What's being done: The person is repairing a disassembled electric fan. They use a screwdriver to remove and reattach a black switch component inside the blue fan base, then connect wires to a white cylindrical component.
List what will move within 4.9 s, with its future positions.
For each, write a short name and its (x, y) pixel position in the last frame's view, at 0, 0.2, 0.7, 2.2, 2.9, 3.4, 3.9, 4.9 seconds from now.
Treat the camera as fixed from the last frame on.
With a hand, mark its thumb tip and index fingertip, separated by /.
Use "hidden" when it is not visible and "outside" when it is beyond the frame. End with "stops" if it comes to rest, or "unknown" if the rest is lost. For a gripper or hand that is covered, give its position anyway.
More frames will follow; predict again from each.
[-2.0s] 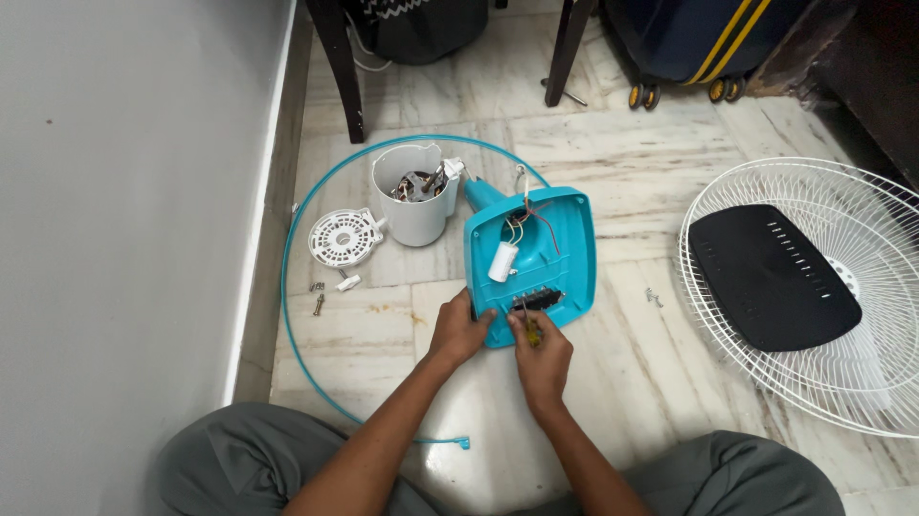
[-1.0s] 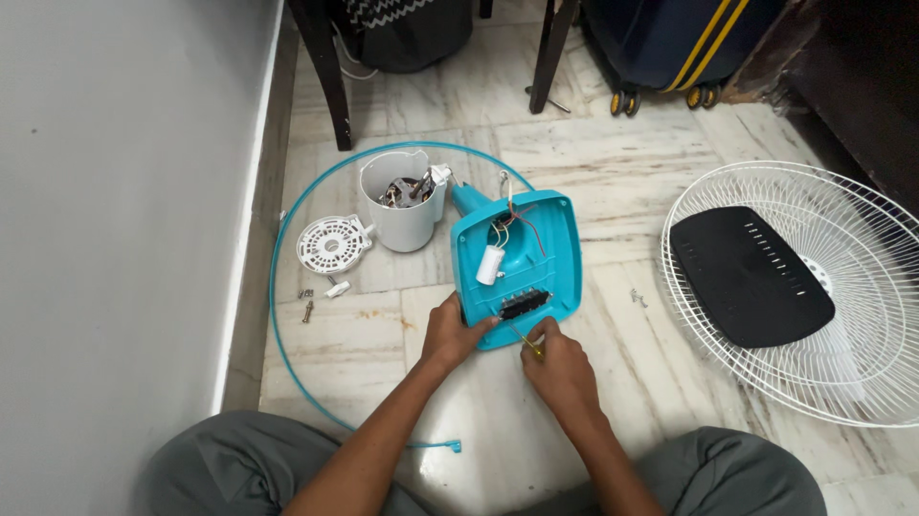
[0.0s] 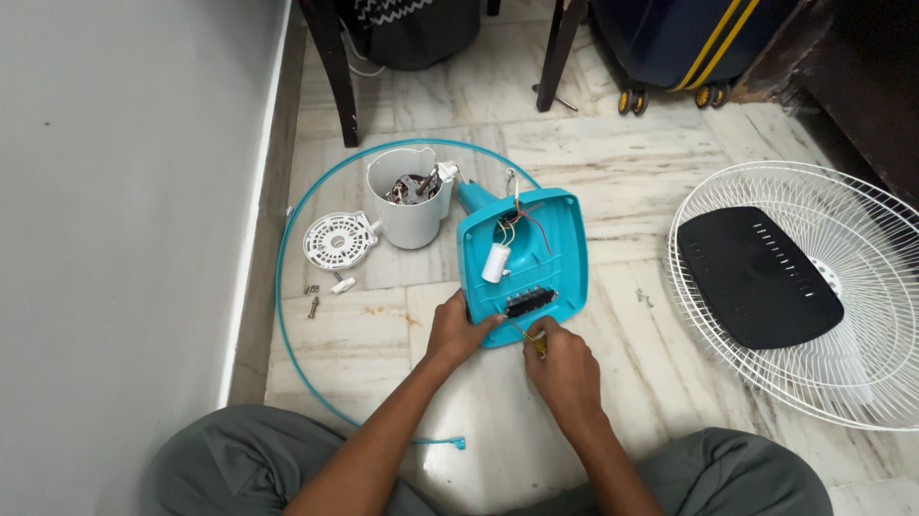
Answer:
right hand: (528, 344)/(536, 336) (529, 343)/(535, 337) (527, 332)/(523, 341) (519, 339)/(523, 347) (517, 340)/(522, 340) stops

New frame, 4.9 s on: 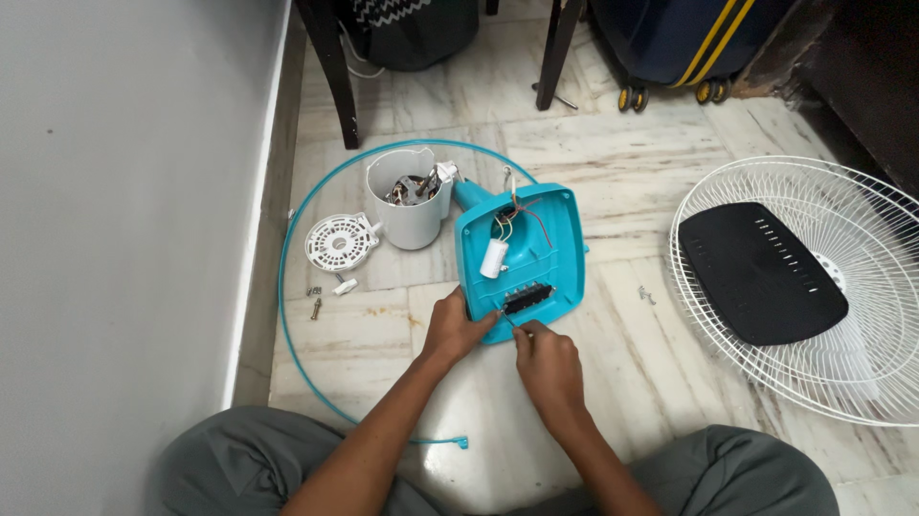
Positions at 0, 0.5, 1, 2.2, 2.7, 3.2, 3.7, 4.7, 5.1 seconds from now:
blue fan base: (520, 259) (520, 260) (521, 258) (521, 257) (520, 259) (519, 259) (520, 261) (503, 294) (504, 295)
yellow-handled screwdriver: (521, 334) (524, 345) (522, 335) (524, 342) (526, 338) (518, 334) (519, 337) (565, 318) (553, 315)
white cylindrical capacitor: (494, 258) (494, 258) (494, 258) (494, 258) (494, 258) (494, 258) (494, 258) (494, 258) (488, 287)
left hand: (498, 315)/(483, 300) (499, 315)/(482, 301) (499, 316)/(482, 298) (501, 314)/(483, 295) (498, 315)/(482, 298) (499, 315)/(482, 297) (499, 317)/(482, 298) (463, 308)/(437, 246) (495, 292)/(472, 256)
right hand: (517, 333)/(519, 337) (521, 333)/(522, 339) (520, 332)/(520, 338) (522, 326)/(517, 335) (518, 333)/(523, 330) (515, 330)/(517, 338) (515, 331)/(516, 335) (536, 314)/(542, 312) (523, 310)/(526, 308)

